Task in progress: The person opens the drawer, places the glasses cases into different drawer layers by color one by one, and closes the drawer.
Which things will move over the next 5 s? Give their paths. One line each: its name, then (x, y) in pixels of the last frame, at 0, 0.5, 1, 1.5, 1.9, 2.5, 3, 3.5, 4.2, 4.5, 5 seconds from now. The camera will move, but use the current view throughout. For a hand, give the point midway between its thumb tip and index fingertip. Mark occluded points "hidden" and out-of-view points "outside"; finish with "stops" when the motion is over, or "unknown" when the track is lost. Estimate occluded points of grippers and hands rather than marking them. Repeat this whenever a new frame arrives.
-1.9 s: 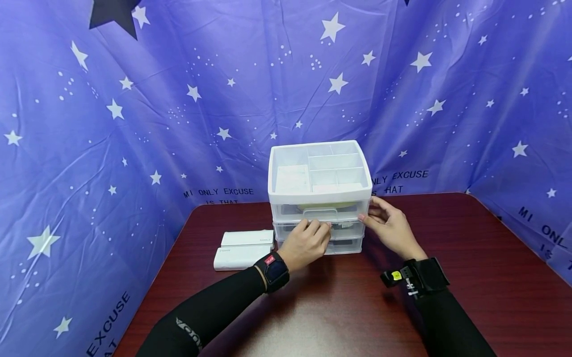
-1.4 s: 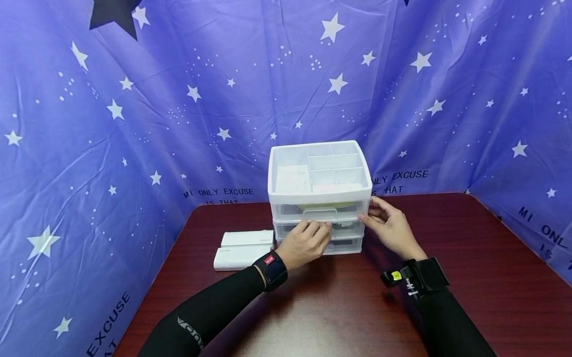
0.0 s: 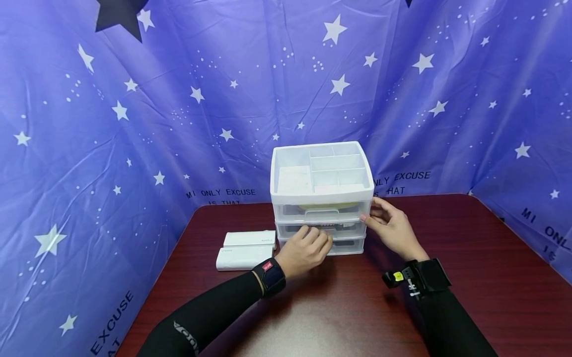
left hand: (334, 241) (331, 244) (334, 244) (337, 243) (337, 242) (336, 246) (336, 246) (335, 246) (336, 250) (335, 253) (336, 256)

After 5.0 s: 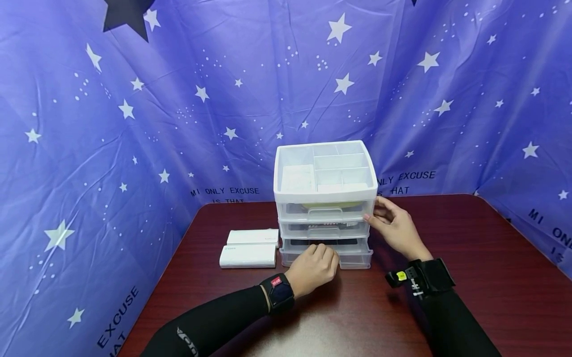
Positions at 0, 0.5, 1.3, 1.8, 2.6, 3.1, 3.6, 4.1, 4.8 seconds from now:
clear plastic drawer: (326, 252) (326, 255) (327, 257) (327, 260) (327, 263) (326, 265) (327, 267) stops
left hand: (339, 255) (339, 258) (340, 264) (340, 267) (340, 273) (339, 276) (341, 280) (341, 284) (341, 286)

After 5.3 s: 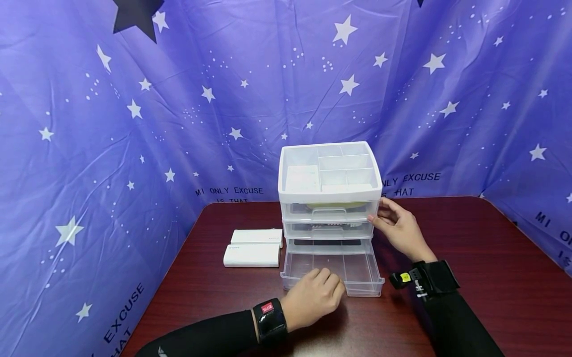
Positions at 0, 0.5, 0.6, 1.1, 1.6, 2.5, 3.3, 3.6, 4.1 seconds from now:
left hand: (344, 287) (330, 270) (323, 266) (288, 244) (276, 255) (267, 258) (267, 259) (268, 259) (265, 252)

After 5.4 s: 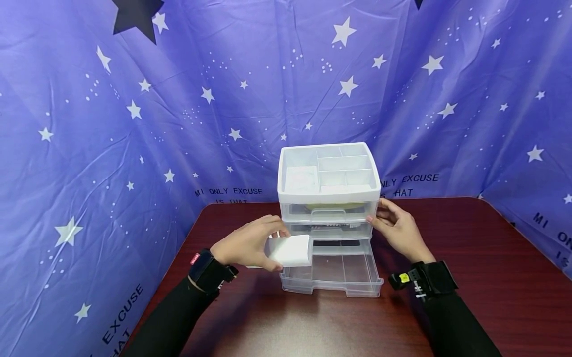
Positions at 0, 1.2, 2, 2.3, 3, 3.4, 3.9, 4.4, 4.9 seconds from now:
white rectangular case: (278, 252) (318, 255) (324, 266) (324, 264) (321, 266) (320, 268) stops
left hand: (293, 255) (330, 258) (338, 269) (338, 268) (336, 269) (335, 271) (335, 271) stops

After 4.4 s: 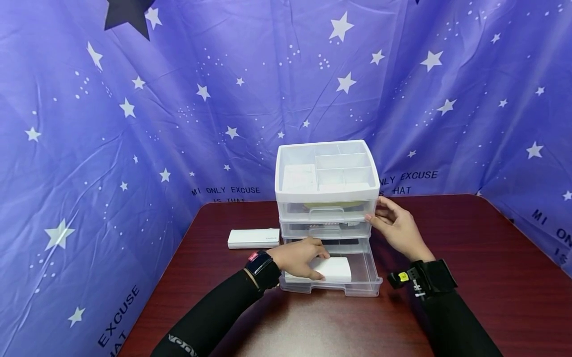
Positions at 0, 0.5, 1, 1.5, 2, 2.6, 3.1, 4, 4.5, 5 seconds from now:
white rectangular case: (318, 271) (318, 270) (319, 271) (319, 271) (318, 267) (317, 261) (317, 256) stops
left hand: (334, 271) (329, 273) (326, 277) (319, 276) (318, 272) (316, 266) (313, 261) (311, 254) (301, 249) (274, 240)

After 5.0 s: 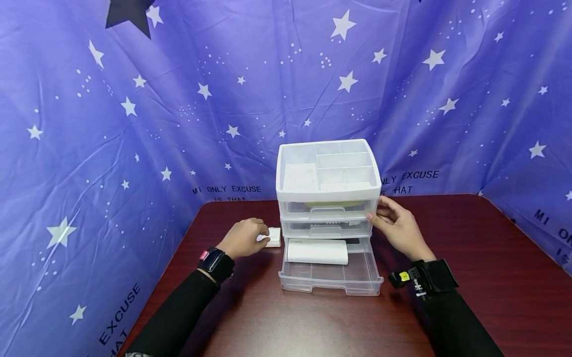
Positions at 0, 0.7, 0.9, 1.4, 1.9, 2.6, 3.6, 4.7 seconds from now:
white rectangular case: (255, 237) (255, 237) (255, 237) (255, 237) (255, 238) (249, 241) (270, 245) (321, 256)
left hand: (275, 239) (273, 238) (272, 238) (269, 240) (267, 242) (261, 243) (283, 247) (335, 260)

